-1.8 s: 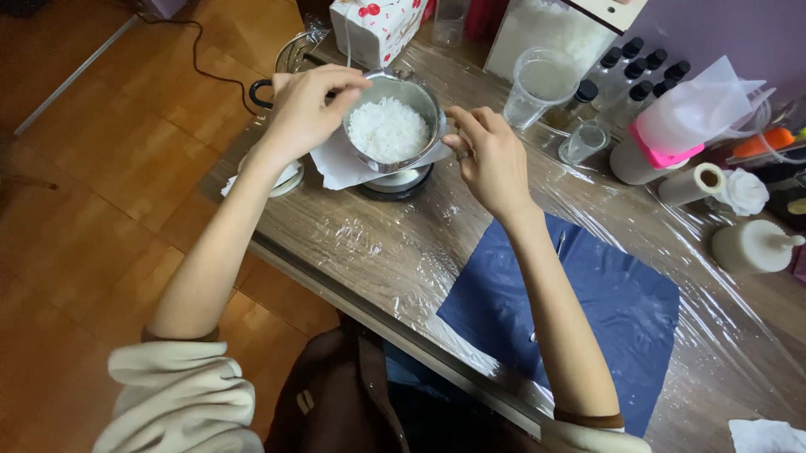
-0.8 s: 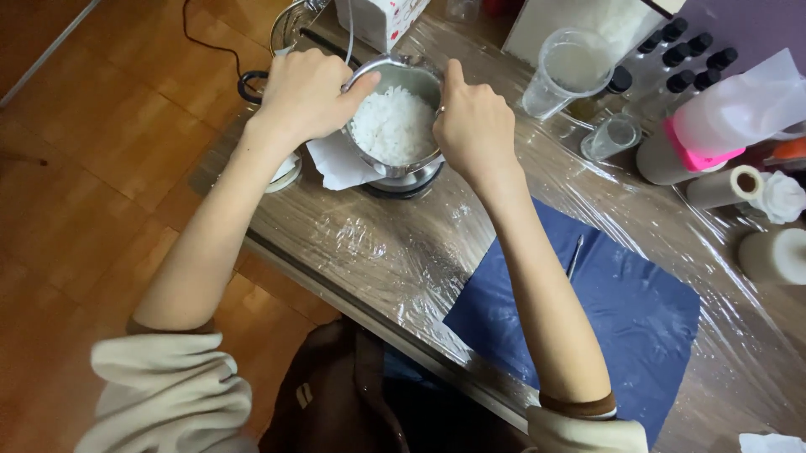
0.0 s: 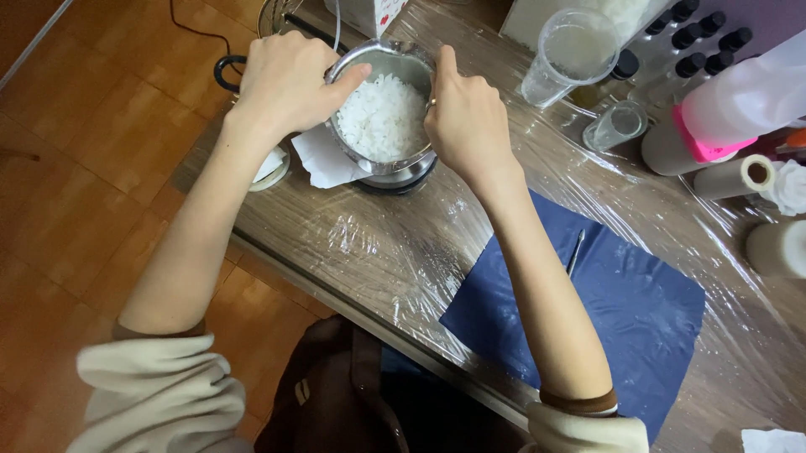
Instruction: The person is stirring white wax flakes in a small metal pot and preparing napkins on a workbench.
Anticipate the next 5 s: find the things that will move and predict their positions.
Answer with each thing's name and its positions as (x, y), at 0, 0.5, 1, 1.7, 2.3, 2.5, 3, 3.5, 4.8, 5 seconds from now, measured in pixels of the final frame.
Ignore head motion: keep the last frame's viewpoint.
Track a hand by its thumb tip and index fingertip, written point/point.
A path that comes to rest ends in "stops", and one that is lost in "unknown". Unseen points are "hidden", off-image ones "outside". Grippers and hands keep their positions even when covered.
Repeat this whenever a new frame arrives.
left hand: (368, 67)/(319, 98) (368, 67)/(315, 95) (370, 70)/(318, 94) (374, 82)/(318, 95) (383, 75)/(339, 87) (376, 72)/(322, 96) (379, 66)/(322, 88) (381, 65)/(320, 86) (392, 79)/(320, 91) (390, 73)/(326, 71)
right hand: (455, 103)/(446, 82) (453, 98)/(446, 83) (450, 100)/(449, 89) (438, 82)/(445, 90) (449, 112)/(448, 100) (444, 87)/(445, 94) (447, 85)/(451, 93) (447, 78)/(452, 91) (449, 85)/(456, 98) (448, 99)/(453, 101)

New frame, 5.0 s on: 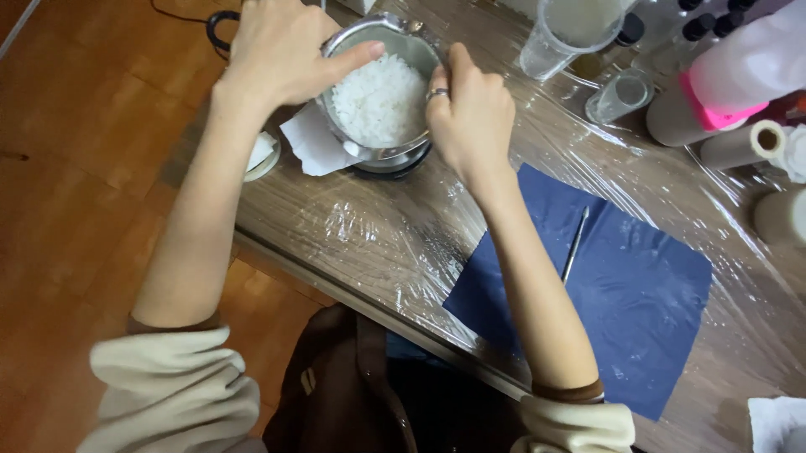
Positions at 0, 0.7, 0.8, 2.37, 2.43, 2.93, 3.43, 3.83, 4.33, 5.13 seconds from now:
small metal pot with black handle: (382, 88) (382, 86) (381, 86) (388, 62) (388, 61) (398, 31) (404, 27) (382, 83) (381, 88) (381, 93)
thin metal stirring rod: (570, 257) (570, 257) (570, 257) (570, 257) (570, 257) (570, 257) (570, 257) (570, 257) (570, 257) (574, 276)
left hand: (382, 49)/(314, 50) (375, 40)/(301, 71) (372, 38)/(299, 73) (366, 3)/(327, 30) (367, 2)/(327, 28) outside/(316, 17) outside (352, 23)/(305, 68) (351, 29)/(335, 37) (357, 188)/(352, 175)
right hand: (445, 74)/(450, 77) (446, 61)/(451, 89) (445, 62)/(452, 90) (451, 34)/(464, 63) (452, 33)/(464, 60) outside/(477, 26) outside/(490, 19) (438, 45)/(459, 76) (438, 43)/(446, 80) (561, 259)/(581, 269)

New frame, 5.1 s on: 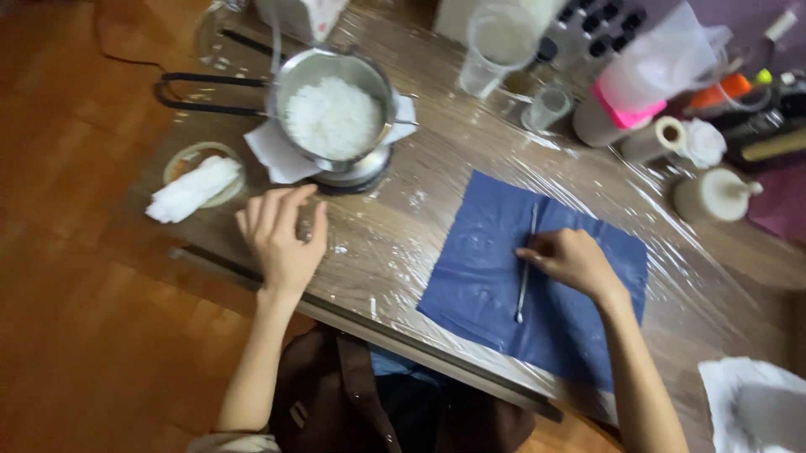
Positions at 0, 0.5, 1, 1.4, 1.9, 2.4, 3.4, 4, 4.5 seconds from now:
small metal pot with black handle: (332, 109) (332, 109) (331, 105) (327, 101) (318, 96) (327, 100) stops
thin metal stirring rod: (526, 264) (510, 235) outside outside outside outside outside (330, 44) (325, 6)
left hand: (319, 203)/(314, 189) (277, 173)/(280, 163) (228, 94)/(246, 72) (259, 87)/(277, 74) (240, 80)/(266, 53) (247, 93)/(265, 74) (242, 94)/(263, 87) stops
right hand: (515, 253)/(534, 261) (508, 259)/(521, 255) (433, 5)/outside (329, 44)/(348, 50) (318, 39)/(318, 56) (331, 45)/(336, 93) (317, 56)/(323, 85) (341, 77)/(338, 111) (327, 61)/(330, 85)

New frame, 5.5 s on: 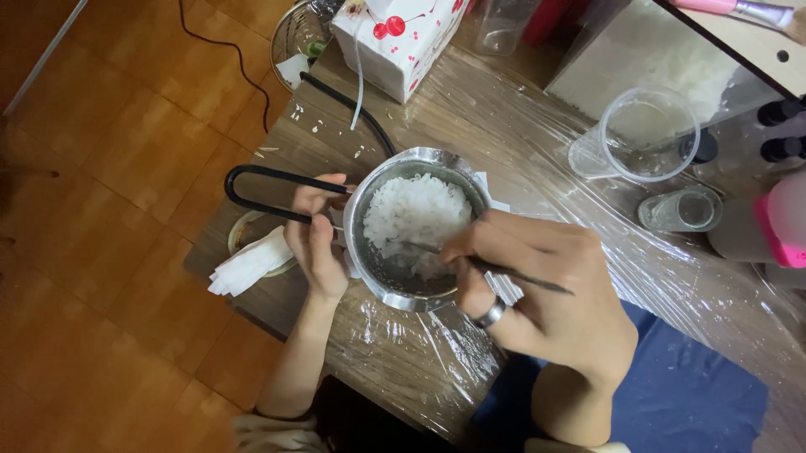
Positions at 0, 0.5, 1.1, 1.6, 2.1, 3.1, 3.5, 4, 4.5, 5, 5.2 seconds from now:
thin metal stirring rod: (486, 267) (476, 277) (443, 268) (454, 299) (449, 267) (459, 273) (480, 241) (475, 268) (458, 271) (494, 272) (451, 260)
right hand: (465, 279)/(451, 268) (463, 281)/(444, 283) (426, 281)/(410, 268) (430, 301)/(436, 308) (424, 278)/(423, 270) (432, 277)/(425, 269) (467, 256)/(450, 245) (457, 270)/(447, 271) (438, 277)/(427, 277) (469, 285)/(431, 273) (423, 265)/(424, 274)

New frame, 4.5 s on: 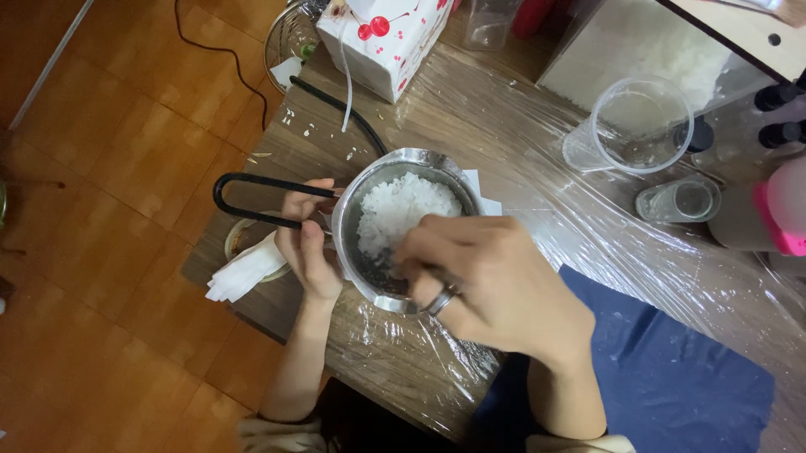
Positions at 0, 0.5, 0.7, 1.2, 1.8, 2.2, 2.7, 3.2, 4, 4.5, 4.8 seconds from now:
thin metal stirring rod: (437, 273) (470, 274) (431, 262) (511, 239) (494, 302) (480, 255) (475, 249) (502, 269) (496, 260) (475, 257) (487, 261)
right hand: (413, 282)/(410, 279) (439, 289)/(412, 276) (400, 269)/(408, 276) (486, 228)/(470, 244) (465, 308)/(461, 302) (465, 263)/(465, 268) (457, 257)/(436, 244) (474, 272)/(456, 255) (472, 237)/(455, 252) (454, 248)/(446, 253) (470, 242)/(453, 255)

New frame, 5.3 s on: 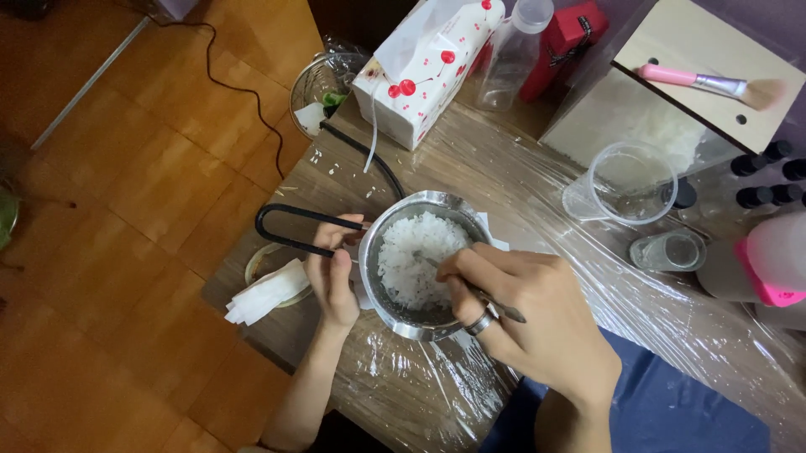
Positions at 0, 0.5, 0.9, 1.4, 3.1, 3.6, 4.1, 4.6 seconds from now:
thin metal stirring rod: (471, 288) (513, 290) (546, 298) outside outside outside outside (669, 328)
left hand: (343, 253)/(359, 222) (342, 253)/(359, 222) (318, 280)/(300, 250) outside (644, 450)/(611, 449) outside outside (428, 299)/(414, 226)
right hand: (457, 284)/(449, 285) (497, 281)/(473, 286) (545, 283)/(509, 293) outside outside outside outside (572, 298)/(487, 316)

